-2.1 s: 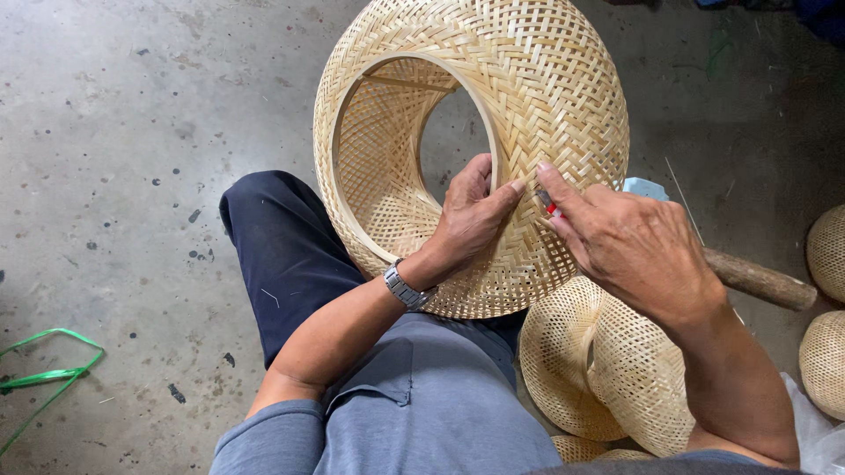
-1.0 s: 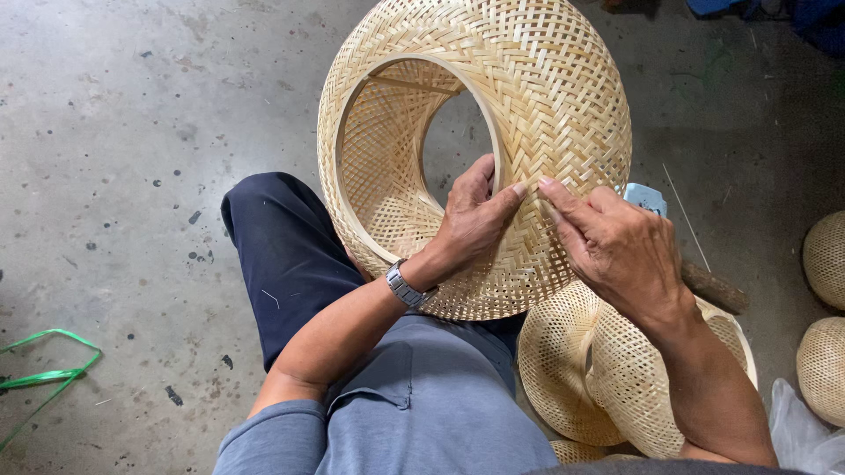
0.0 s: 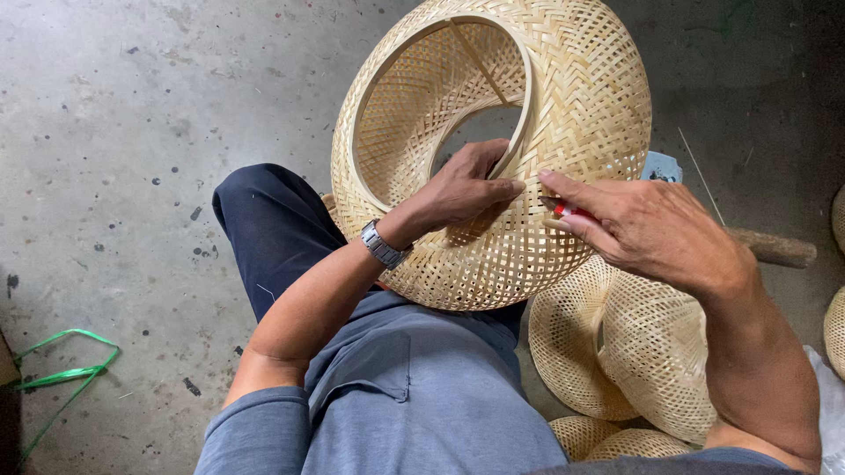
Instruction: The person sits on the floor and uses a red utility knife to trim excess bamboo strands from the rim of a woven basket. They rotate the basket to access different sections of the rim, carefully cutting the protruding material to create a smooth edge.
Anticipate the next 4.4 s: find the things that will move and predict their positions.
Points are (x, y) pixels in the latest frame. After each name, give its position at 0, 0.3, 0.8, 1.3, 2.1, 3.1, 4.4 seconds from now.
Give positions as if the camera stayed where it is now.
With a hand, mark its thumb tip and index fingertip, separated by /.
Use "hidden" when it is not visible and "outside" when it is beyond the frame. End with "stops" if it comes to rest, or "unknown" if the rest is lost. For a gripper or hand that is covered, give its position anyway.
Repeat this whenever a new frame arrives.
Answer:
round woven bamboo basket: (491, 148) (493, 150) (494, 150) (488, 147) (483, 94) (469, 86) (430, 119)
red utility knife with wooden handle: (673, 228) (672, 221) (671, 211) (666, 227) (614, 171) (577, 270) (494, 299)
left hand: (522, 184)/(519, 179) (523, 186)/(521, 182) (523, 189)/(522, 184) (514, 178)/(513, 177) (547, 216)/(561, 199) (528, 62)/(545, 32) (477, 141)/(482, 112)
right hand: (564, 224)/(544, 178) (543, 227)/(527, 183) (543, 225)/(522, 179) (551, 221)/(528, 188) (541, 123)/(574, 108) (537, 222)/(558, 216) (500, 255)/(492, 251)

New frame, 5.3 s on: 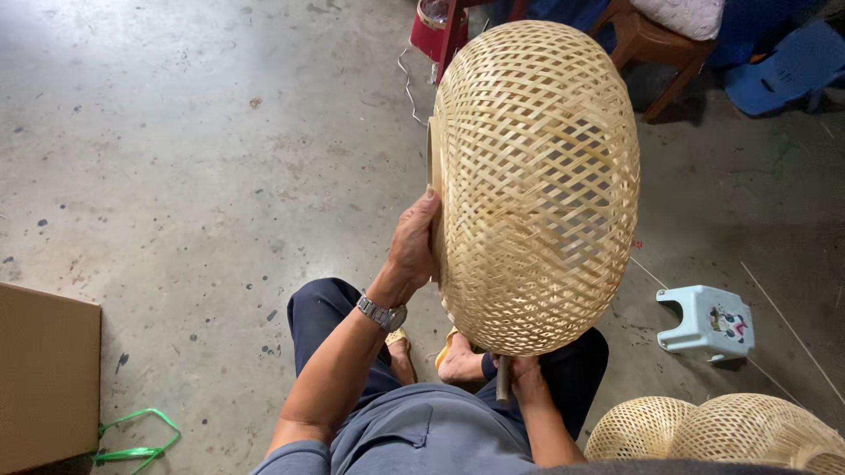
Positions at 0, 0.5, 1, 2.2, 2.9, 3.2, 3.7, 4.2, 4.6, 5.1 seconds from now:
round woven bamboo basket: (535, 187) (520, 183) (473, 189) (531, 246) (532, 244) (529, 242) (530, 239) (543, 237) stops
red utility knife with wooden handle: (504, 365) (587, 333) (632, 282) (650, 258) (634, 294) (626, 288) (637, 286) (645, 271) (663, 262) (665, 242)
left hand: (430, 194)/(460, 195) (409, 191)/(442, 186) (383, 226)/(406, 220) (385, 273)/(407, 267) (387, 279)/(404, 272) (387, 281)/(404, 271) (387, 281)/(407, 273) (386, 278)/(416, 272) stops
right hand: (513, 314)/(498, 316) (608, 292)/(598, 284) (611, 246)/(597, 235) (616, 224)/(623, 229) (607, 274)/(618, 242) (598, 266)/(608, 239) (606, 258)/(618, 245) (623, 245)/(634, 252) (644, 250)/(651, 252) (639, 232)/(643, 243)

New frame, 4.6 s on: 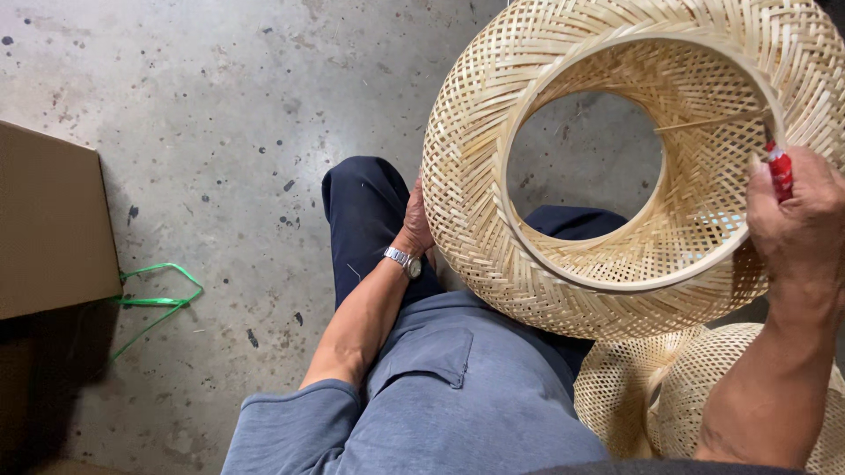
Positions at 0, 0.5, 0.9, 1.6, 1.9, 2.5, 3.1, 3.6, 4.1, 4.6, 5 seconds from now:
round woven bamboo basket: (636, 142) (630, 145) (622, 151) (639, 137) (676, 135) (668, 138) (598, 157) (578, 140) stops
red utility knife with wooden handle: (787, 198) (790, 173) (773, 133) (793, 70) (820, 81) (835, 132) outside (716, 262) (721, 204) (735, 186) (746, 184)
left hand: (420, 175)/(454, 169) (421, 170)/(455, 166) (421, 175)/(457, 174) (425, 175)/(472, 185) (456, 198)/(430, 149) (593, 286)/(591, 271) (596, 209)/(594, 206) (582, 229)/(610, 194) (586, 153)/(624, 151) (585, 190)/(613, 148) (588, 192)/(612, 174)
right hand: (766, 180)/(773, 184) (758, 156)/(756, 170) (755, 131)/(749, 122) (763, 104)/(767, 90) (751, 113)/(758, 98) unknown

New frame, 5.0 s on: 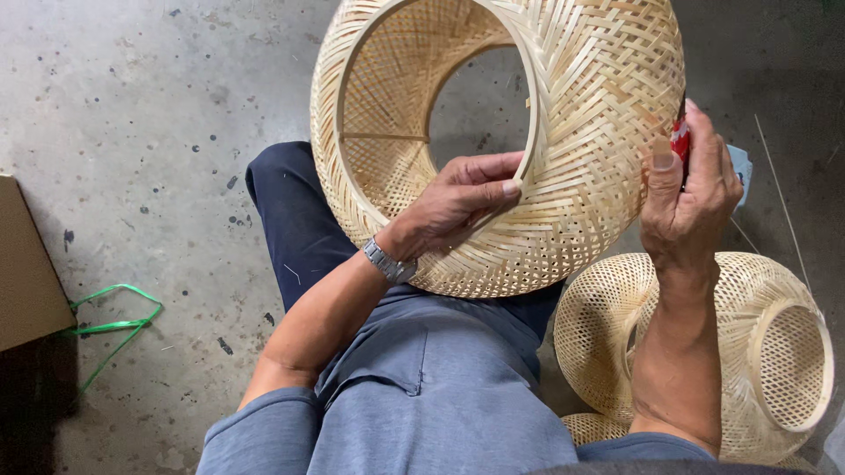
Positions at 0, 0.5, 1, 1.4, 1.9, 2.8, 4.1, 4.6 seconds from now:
red utility knife with wooden handle: (679, 161) (683, 182) (680, 224) (617, 254) (623, 257) (624, 261) (621, 265) (650, 272)
left hand: (513, 187)/(540, 161) (515, 215)/(546, 173) (515, 212)/(542, 176) (516, 213)/(543, 176) (521, 228)/(553, 187) (520, 228)/(554, 190) (514, 224)/(540, 179) (483, 123)/(525, 77)
right hand: (664, 151)/(684, 113) (672, 177)/(691, 133) (628, 185)/(676, 149) (569, 244)/(569, 201) (567, 255)/(565, 202) (570, 257)/(569, 208) (554, 256)/(567, 205) (635, 235)/(666, 207)

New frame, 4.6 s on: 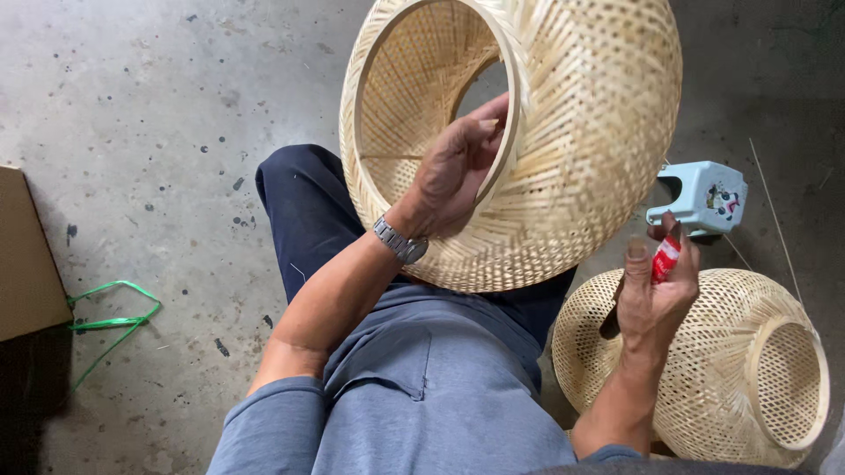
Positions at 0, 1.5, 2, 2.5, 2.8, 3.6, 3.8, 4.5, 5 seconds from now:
round woven bamboo basket: (511, 125) (500, 128) (495, 122) (489, 125) (484, 117) (490, 99) (508, 97) (513, 93) (533, 94)
red utility knife with wooden handle: (647, 280) (633, 235) (640, 223) (548, 261) (557, 251) (604, 276) (617, 280) (644, 271) (654, 264)
left hand: (491, 133)/(530, 91) (506, 122)/(525, 97) (510, 126)/(519, 82) (516, 90)/(521, 56) (510, 82)/(516, 50) (568, 137)/(580, 94) (590, 168)/(593, 108) (345, 153)/(283, 98) (340, 131)/(293, 84)
right hand: (633, 244)/(661, 218) (643, 194)/(635, 161) (644, 180)/(644, 157) (483, 252)/(479, 200) (514, 231)/(512, 217) (542, 260)/(558, 247) (547, 268)/(572, 245) (572, 263)/(592, 229) (587, 255)/(604, 224)

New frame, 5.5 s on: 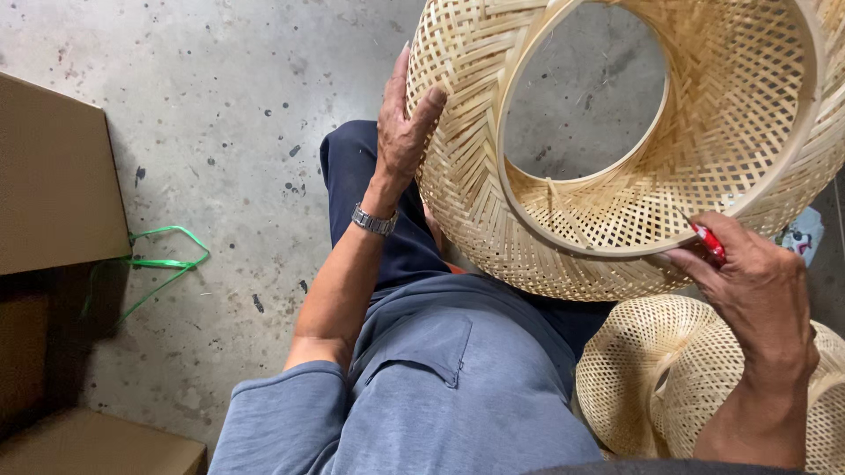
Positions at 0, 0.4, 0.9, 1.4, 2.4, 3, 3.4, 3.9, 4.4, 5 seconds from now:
round woven bamboo basket: (634, 106) (621, 130) (629, 129) (660, 109) (654, 147) (559, 139) (522, 13) (537, 3) (548, 37) (548, 37)
red utility knife with wooden handle: (739, 274) (737, 273) (771, 268) (717, 306) (672, 209) (692, 168) (583, 199) (591, 177) (733, 303) (778, 419)
left hand: (437, 98)/(408, 48) (433, 95)/(414, 51) (421, 76)/(419, 41) (422, 69)/(433, 42) (469, 138)/(448, 77) (514, 189)/(505, 164) (500, 99)/(496, 76) (480, 133)/(492, 94) (480, 244)/(486, 222) (492, 225)/(486, 202)
right hand: (669, 257)/(696, 222) (664, 254)/(697, 204) (753, 227)/(775, 208) (667, 252)/(692, 226) (586, 231)/(597, 189) (640, 140)/(654, 119) (567, 154)/(556, 152) (593, 126)/(574, 121) (738, 262)/(732, 249) (789, 378)/(772, 401)

